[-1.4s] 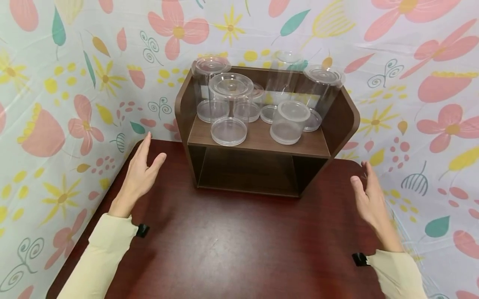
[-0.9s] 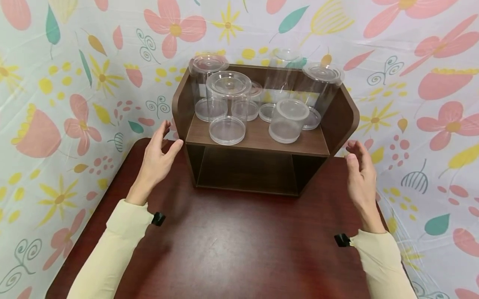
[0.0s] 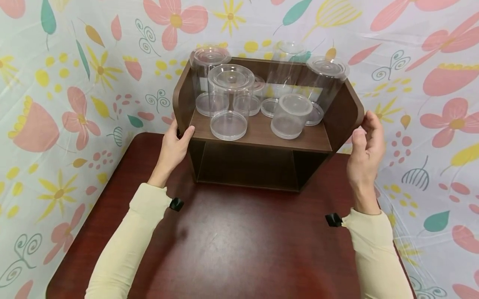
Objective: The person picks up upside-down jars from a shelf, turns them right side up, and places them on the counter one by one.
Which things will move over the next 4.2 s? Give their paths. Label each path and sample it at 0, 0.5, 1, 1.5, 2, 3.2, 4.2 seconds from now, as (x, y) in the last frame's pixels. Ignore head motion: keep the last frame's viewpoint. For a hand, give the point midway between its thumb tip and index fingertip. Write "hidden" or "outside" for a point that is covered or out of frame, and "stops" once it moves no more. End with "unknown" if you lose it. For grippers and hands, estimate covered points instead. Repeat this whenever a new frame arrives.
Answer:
short frosted plastic jar: (291, 116) (291, 116) (291, 116) (291, 116) (291, 116) (290, 116) (302, 127)
right hand: (371, 119) (376, 103) (350, 103) (330, 107) (316, 107) (301, 106) (317, 114)

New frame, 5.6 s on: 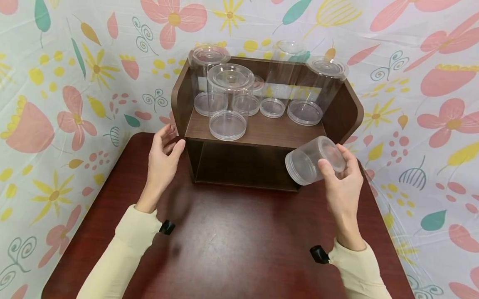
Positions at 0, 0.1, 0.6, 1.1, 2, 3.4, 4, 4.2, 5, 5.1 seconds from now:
short frosted plastic jar: (314, 161) (312, 163) (298, 173) (276, 182) (256, 191) (245, 193) (237, 188) (235, 186) stops
left hand: (185, 133) (183, 137) (212, 165) (243, 184) (253, 194) (244, 188) (237, 183) (234, 181) (238, 176) (240, 177)
right hand: (337, 152) (334, 154) (318, 166) (297, 177) (278, 186) (301, 179) (343, 161) (346, 157) (339, 142) (339, 143)

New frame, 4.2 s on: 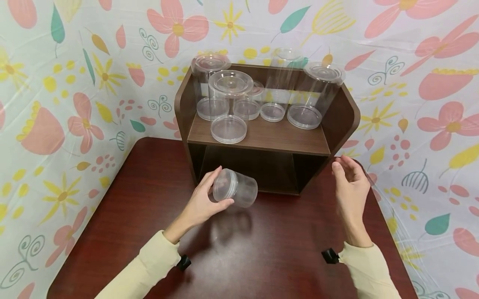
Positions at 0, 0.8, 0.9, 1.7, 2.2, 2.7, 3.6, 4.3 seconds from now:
short frosted plastic jar: (236, 188) (236, 185) (237, 185) (239, 186) (240, 192) (240, 196) (243, 199) (244, 199)
left hand: (235, 183) (239, 178) (240, 179) (247, 181) (249, 187) (249, 192) (253, 195) (254, 195)
right hand: (345, 159) (338, 145) stops

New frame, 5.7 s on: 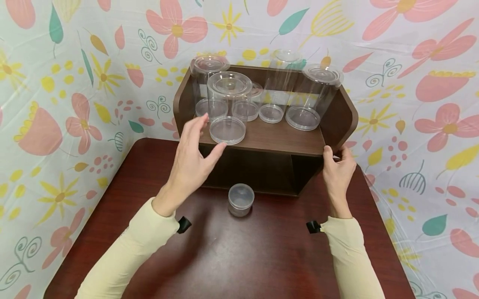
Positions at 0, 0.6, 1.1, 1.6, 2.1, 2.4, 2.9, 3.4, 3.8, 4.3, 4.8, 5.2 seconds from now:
large clear plastic jar: (228, 108) (228, 108) (229, 108) (230, 108) (231, 111) (232, 114) (229, 119) (221, 132) (217, 143) (219, 159) (226, 174) (232, 178)
left hand: (224, 129) (228, 87) (233, 81) (236, 82) (238, 86) (238, 88) (227, 92) (213, 105) (207, 120) (209, 138) (215, 152) (221, 159)

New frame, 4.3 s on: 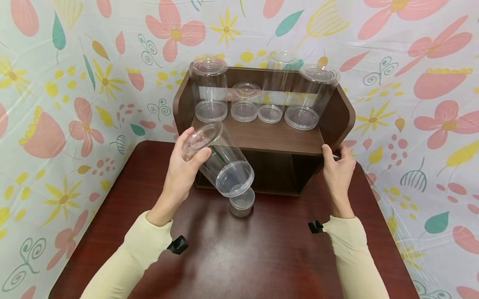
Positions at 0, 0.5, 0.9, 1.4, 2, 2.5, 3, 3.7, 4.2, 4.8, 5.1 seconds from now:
large clear plastic jar: (219, 159) (226, 174) (232, 178) (238, 182) (243, 184) (244, 186) (248, 188) (252, 191) (258, 192) (279, 187) (289, 186)
left hand: (208, 139) (214, 152) (221, 159) (225, 165) (229, 169) (229, 172) (232, 174) (235, 177) (231, 179) (203, 167) (188, 156)
right hand: (334, 145) (334, 146) (334, 145) (336, 149) (325, 171) (298, 187) (279, 199) (275, 203) (282, 201) (306, 195) (319, 192)

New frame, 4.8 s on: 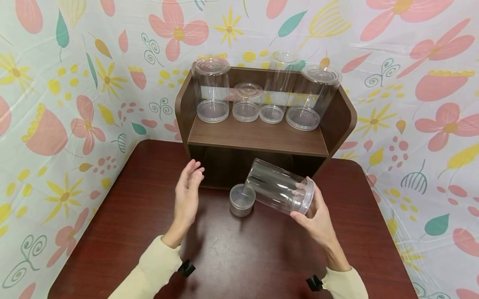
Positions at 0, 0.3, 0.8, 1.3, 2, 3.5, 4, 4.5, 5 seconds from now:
large clear plastic jar: (280, 188) (290, 186) (300, 186) (301, 186) (293, 184) (268, 195) stops
left hand: (205, 166) (189, 155) (189, 139) (198, 129) stops
right hand: (307, 195) (319, 193) (332, 189) (327, 185) (313, 180) (282, 190) (280, 191) (281, 187) (306, 156)

